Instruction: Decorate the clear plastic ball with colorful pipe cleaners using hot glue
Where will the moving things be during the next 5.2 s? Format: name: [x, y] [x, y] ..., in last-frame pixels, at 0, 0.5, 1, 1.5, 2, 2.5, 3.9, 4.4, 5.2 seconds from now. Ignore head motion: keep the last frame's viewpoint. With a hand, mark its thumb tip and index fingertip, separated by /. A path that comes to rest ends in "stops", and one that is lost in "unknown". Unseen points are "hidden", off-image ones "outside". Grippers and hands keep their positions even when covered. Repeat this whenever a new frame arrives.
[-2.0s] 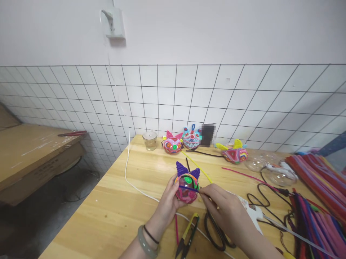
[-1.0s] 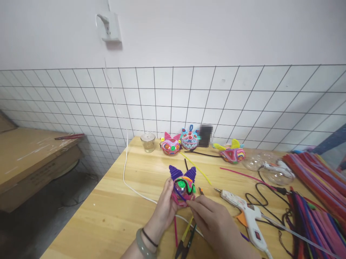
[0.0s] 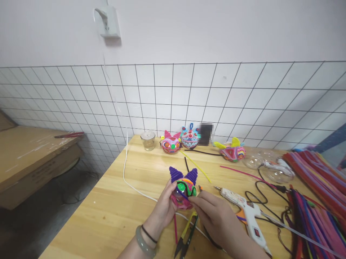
clear decorated ball with purple ears: [184, 193] [185, 194] [187, 196] [188, 195] [190, 196] [191, 197] [191, 200] [190, 200] [187, 196]
purple pipe cleaner: [186, 199] [186, 198] [187, 201] [190, 199] [192, 200] [191, 203] [192, 203] [192, 203] [189, 198]
left hand: [178, 182]/[181, 179] [180, 183]/[184, 182] [182, 185]/[186, 182] [181, 183]/[188, 182] [187, 190]/[191, 183] [187, 192]/[189, 182] [184, 189]/[189, 186] [182, 188]/[186, 189] [178, 185]/[187, 188]
right hand: [196, 204]/[187, 202] [201, 204]/[189, 203] [203, 207]/[191, 207] [207, 206]/[193, 204] [208, 207]/[196, 205] [207, 207]/[196, 211] [208, 222]/[195, 208] [208, 222]/[196, 212] [203, 217]/[192, 202]

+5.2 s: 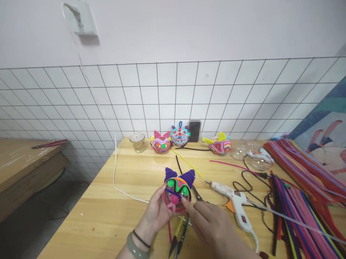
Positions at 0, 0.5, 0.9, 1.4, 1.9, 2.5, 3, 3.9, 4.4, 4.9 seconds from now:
left hand: [168, 185]/[177, 187] [167, 184]/[177, 186] [167, 185]/[178, 187] [166, 184]/[176, 184] [168, 186]/[173, 180] [169, 188]/[173, 183] [168, 186]/[174, 184] [175, 187]/[174, 178] [174, 187]/[174, 178] [173, 185]/[175, 180]
right hand: [193, 213]/[182, 200] [193, 215]/[181, 201] [196, 214]/[180, 200] [196, 213]/[181, 199] [199, 214]/[183, 198] [203, 216]/[185, 204] [206, 216]/[186, 204] [186, 207]/[177, 199] [185, 208]/[176, 202] [192, 209]/[184, 209]

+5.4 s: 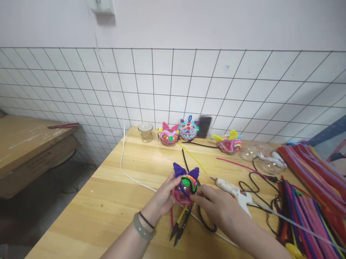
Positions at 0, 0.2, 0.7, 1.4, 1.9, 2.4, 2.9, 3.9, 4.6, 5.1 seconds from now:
right hand: [199, 199]/[191, 200] [197, 201]/[191, 203] [195, 203]/[191, 207] [199, 197]/[192, 201] [202, 198]/[190, 198] [201, 201]/[190, 198] [200, 201]/[191, 201] [204, 205]/[193, 199] [204, 204]/[193, 199] [202, 203]/[192, 198]

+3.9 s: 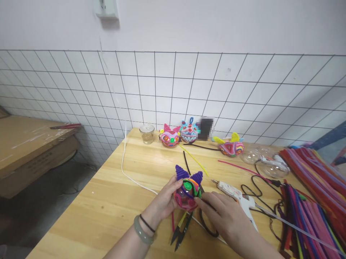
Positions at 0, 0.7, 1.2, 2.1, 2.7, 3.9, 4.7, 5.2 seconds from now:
clear decorated ball with purple ears: [188, 191] [187, 190] [186, 190] [187, 191] [187, 190] [178, 179] stops
purple pipe cleaner: [191, 196] [191, 196] [190, 196] [190, 195] [191, 196] [220, 164] [229, 168] [245, 173]
left hand: [184, 181]/[187, 179] [183, 181]/[185, 178] [183, 181]/[185, 176] [182, 180]/[185, 180] [181, 178]/[186, 177] [174, 172]/[176, 169] [174, 174]/[175, 168] [173, 174]/[176, 171]
right hand: [206, 209]/[195, 202] [207, 208]/[195, 202] [204, 207]/[194, 201] [205, 203]/[194, 200] [206, 206]/[196, 201] [236, 176]/[223, 170] [230, 170]/[228, 167] [291, 187]/[278, 181]

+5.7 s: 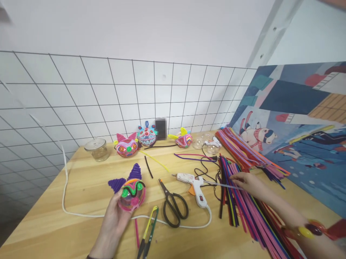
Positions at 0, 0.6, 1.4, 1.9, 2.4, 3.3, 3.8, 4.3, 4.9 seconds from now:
clear decorated ball with purple ears: [131, 194] [132, 193] [134, 193] [135, 192] [136, 192] [138, 195] [139, 195] stops
left hand: [125, 190]/[127, 183] [126, 189]/[128, 182] [115, 186]/[127, 179] [119, 186]/[131, 179] [129, 189]/[130, 182] [132, 190]/[134, 184] [132, 190]/[135, 183] [133, 191]/[136, 183] [138, 193]/[139, 183]
right hand: [233, 180]/[229, 181] [226, 172]/[227, 169] unknown

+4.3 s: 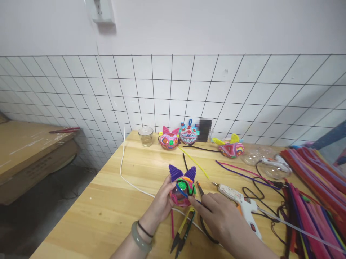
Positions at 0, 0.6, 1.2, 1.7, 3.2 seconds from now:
clear decorated ball with purple ears: [183, 190] [184, 190] [183, 190] [178, 183] [169, 175]
blue pipe cleaner: [185, 195] [188, 195] [187, 196] [188, 208] [195, 227]
left hand: [177, 182]/[179, 176] [183, 187]/[182, 176] [181, 187]/[181, 176] [177, 182]/[173, 170] [167, 175]/[162, 168]
right hand: [201, 205]/[190, 200] [204, 206]/[194, 203] [204, 207]/[191, 201] [201, 230]/[189, 214] [211, 240]/[209, 250]

